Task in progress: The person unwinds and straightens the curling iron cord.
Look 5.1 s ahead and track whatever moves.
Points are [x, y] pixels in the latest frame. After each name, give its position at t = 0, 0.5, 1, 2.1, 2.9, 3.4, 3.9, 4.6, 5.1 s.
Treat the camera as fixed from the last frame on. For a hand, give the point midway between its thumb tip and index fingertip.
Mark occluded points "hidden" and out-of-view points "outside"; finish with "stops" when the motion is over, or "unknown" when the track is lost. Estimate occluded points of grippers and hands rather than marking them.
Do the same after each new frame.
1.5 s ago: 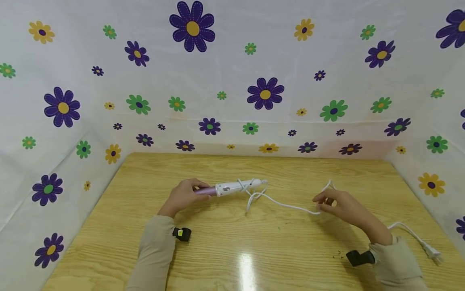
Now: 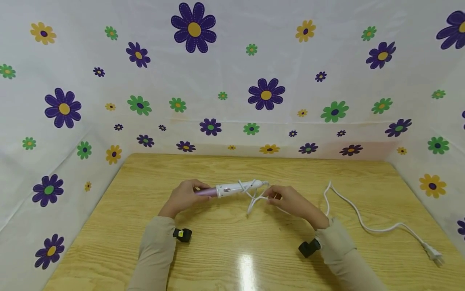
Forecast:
white power cord with plug: [327, 200] [339, 207] [339, 202] [333, 225] [336, 226] [332, 223] [348, 228] stops
right hand: [266, 198] [279, 200] [287, 185] [316, 192] [312, 198] [288, 187] [263, 187] [263, 197] [263, 197]

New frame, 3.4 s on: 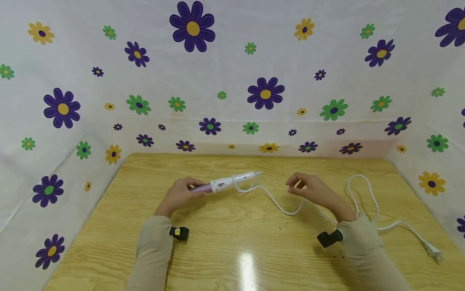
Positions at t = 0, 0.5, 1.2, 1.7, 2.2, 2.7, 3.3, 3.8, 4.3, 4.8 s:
white and pink curling iron: [225, 184] [224, 184] [227, 185] [231, 185] [235, 186] [229, 191] [210, 183] [174, 185] [166, 187] [165, 188]
white power cord with plug: [332, 221] [348, 226] [348, 229] [346, 227] [345, 225] [353, 222] [325, 206] [322, 216] [313, 215] [323, 206]
left hand: [209, 188] [209, 189] [210, 189] [214, 188] [216, 189] [212, 193] [194, 189] [162, 191] [154, 193] [154, 195]
right hand: [288, 186] [263, 186] [263, 196] [263, 196] [265, 190] [274, 178] [291, 179] [290, 180] [282, 183] [321, 192]

